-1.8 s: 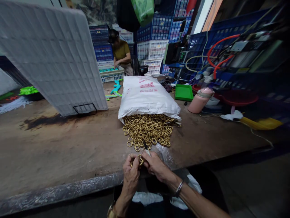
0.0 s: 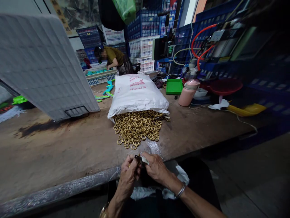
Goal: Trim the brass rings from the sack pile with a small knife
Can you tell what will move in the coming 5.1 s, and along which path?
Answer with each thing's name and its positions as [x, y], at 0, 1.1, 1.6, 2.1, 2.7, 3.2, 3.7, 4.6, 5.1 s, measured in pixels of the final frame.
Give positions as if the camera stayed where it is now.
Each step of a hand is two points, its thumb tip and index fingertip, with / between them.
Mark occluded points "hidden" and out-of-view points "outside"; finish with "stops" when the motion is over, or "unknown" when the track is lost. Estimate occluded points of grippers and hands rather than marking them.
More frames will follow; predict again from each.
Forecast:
small knife with white handle: [142, 159] [141, 138] [150, 144] [148, 151] [146, 150] [141, 159] [138, 141] [149, 144] [148, 144]
brass ring: hidden hidden [142, 146] [139, 158] [138, 158] [136, 160] hidden hidden hidden
brass ring: hidden hidden hidden hidden hidden hidden hidden [143, 151] [136, 151]
left hand: [137, 157]/[138, 160] [147, 169]/[147, 171] [154, 182]/[152, 187] [141, 157]/[142, 160] [138, 157]/[139, 163] [137, 156]/[138, 162] [133, 158]/[135, 160] [138, 152]/[138, 146] [135, 151]/[138, 151]
right hand: [148, 164]/[143, 162] [145, 140]/[143, 139] [145, 144]/[145, 148] [142, 154]/[143, 160] [142, 152]/[142, 157] [147, 161]/[144, 159] [139, 143]/[138, 141] [142, 148]/[143, 152] [142, 143]/[143, 148]

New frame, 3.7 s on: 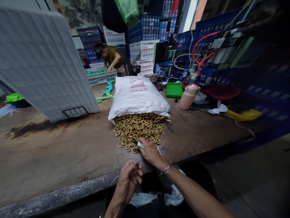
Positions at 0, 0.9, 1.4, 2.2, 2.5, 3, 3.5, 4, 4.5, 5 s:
small knife with white handle: [139, 144] [151, 147] [150, 147] [146, 152] [145, 151] [142, 153] [143, 151] [142, 154] stops
brass ring: hidden [145, 155] [138, 154] [138, 154] [138, 155] [138, 158] [136, 159] [136, 162] [135, 159] [134, 160]
left hand: [135, 163]/[137, 164] [140, 156]/[140, 150] [137, 155]/[140, 154] [139, 153]/[140, 161] [139, 155]/[139, 162] [139, 156]/[138, 161] [132, 155]/[135, 160] [136, 160]/[136, 162] [134, 156]/[135, 158] [134, 157]/[133, 161]
right hand: [140, 146]/[139, 144] [144, 151]/[145, 156] [145, 146]/[145, 151] [141, 150]/[141, 155] [141, 151]/[140, 156] [147, 158]/[143, 155] [137, 154]/[137, 162] [137, 154]/[137, 159] [136, 155]/[137, 160] [138, 157]/[138, 161]

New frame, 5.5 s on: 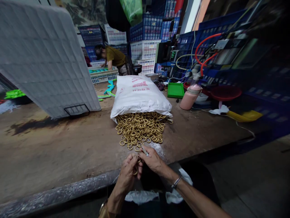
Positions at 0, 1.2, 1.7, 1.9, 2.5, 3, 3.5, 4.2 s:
small knife with white handle: [145, 151] [135, 146] [133, 145] [140, 140] [141, 149] [143, 151] [141, 156] [142, 143]
brass ring: [138, 159] [125, 162] hidden hidden hidden hidden hidden hidden
brass ring: hidden hidden [131, 145] [134, 148] [134, 152] [137, 157] [137, 158] hidden
handful of brass rings: [135, 171] [123, 169] [120, 166] [124, 164] hidden hidden hidden [128, 170]
left hand: [138, 155]/[140, 160] [124, 156]/[126, 159] [119, 153]/[122, 156] [125, 151]/[127, 151] [137, 155]/[137, 157] [137, 155]/[138, 160] [137, 154]/[136, 158] [130, 155]/[132, 159]
right hand: [139, 152]/[140, 156] [135, 147]/[133, 146] [134, 146]/[132, 146] [134, 142]/[134, 145] [136, 149]/[136, 150] [139, 151]/[139, 156] [145, 161]/[141, 161] [142, 146]/[142, 143]

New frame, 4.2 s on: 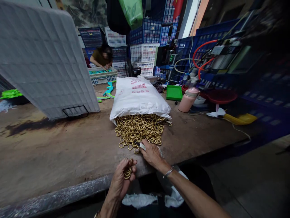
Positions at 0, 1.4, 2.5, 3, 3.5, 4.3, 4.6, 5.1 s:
small knife with white handle: [141, 145] [145, 150] [140, 149] [137, 147] [146, 149] [144, 150] [145, 150] [140, 156]
brass ring: [137, 151] [138, 158] [132, 161] hidden hidden hidden hidden hidden
brass ring: hidden hidden hidden [137, 152] [140, 156] [137, 158] [136, 157] [133, 157]
handful of brass rings: [127, 173] [134, 174] [129, 173] [126, 170] [131, 167] [133, 174] [131, 172] [130, 173]
left hand: [129, 158]/[131, 161] [138, 157]/[138, 163] [131, 159]/[134, 164] [128, 158]/[129, 159] [140, 161]/[139, 155] [137, 158]/[137, 163] [134, 157]/[134, 159] [133, 158]/[132, 163]
right hand: [141, 148]/[141, 145] [139, 154]/[140, 158] [143, 153]/[141, 150] [140, 151]/[139, 147] [142, 152]/[141, 152] [139, 152]/[139, 157] [140, 152]/[141, 158] [145, 161]/[141, 158]

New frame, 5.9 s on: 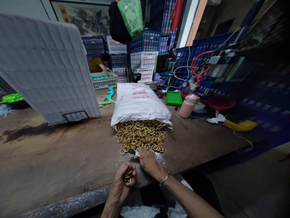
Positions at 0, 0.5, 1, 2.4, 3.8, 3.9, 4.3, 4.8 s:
small knife with white handle: [136, 153] [145, 159] [147, 157] [139, 155] [146, 161] [147, 163] [148, 163] [151, 162]
handful of brass rings: [128, 177] hidden hidden [132, 182] hidden hidden [140, 194] [141, 189]
left hand: [128, 164]/[130, 166] [138, 162]/[138, 166] [139, 163]/[139, 167] [133, 165]/[136, 169] [140, 166]/[141, 170] [141, 167]/[141, 173] [143, 170]/[144, 176] [144, 168]/[143, 172]
right hand: [141, 156]/[138, 154] [140, 162]/[142, 166] [141, 160]/[142, 164] [144, 159]/[141, 155] [142, 163]/[144, 166] [142, 164]/[144, 167] [144, 166]/[146, 169] [148, 162]/[148, 167]

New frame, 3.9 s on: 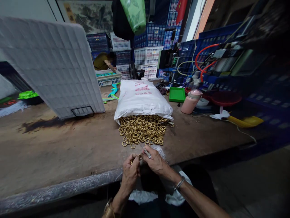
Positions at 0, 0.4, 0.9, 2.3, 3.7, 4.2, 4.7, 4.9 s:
small knife with white handle: [146, 153] [148, 153] [151, 152] [145, 153] [149, 147] [147, 149] [146, 146] [146, 146]
handful of brass rings: hidden [139, 177] [140, 173] hidden hidden hidden [135, 168] [133, 168]
left hand: [141, 155]/[141, 160] [143, 157]/[143, 163] [143, 156]/[143, 160] [144, 157]/[144, 163] [139, 152]/[140, 158] [143, 153]/[143, 159] [138, 153]/[139, 156] [136, 153]/[137, 156]
right hand: [142, 153]/[144, 156] [144, 155]/[146, 158] [147, 152]/[147, 156] [151, 158]/[146, 155] [143, 150]/[144, 156] [142, 151]/[144, 155] [141, 149]/[142, 154] [141, 149]/[142, 155]

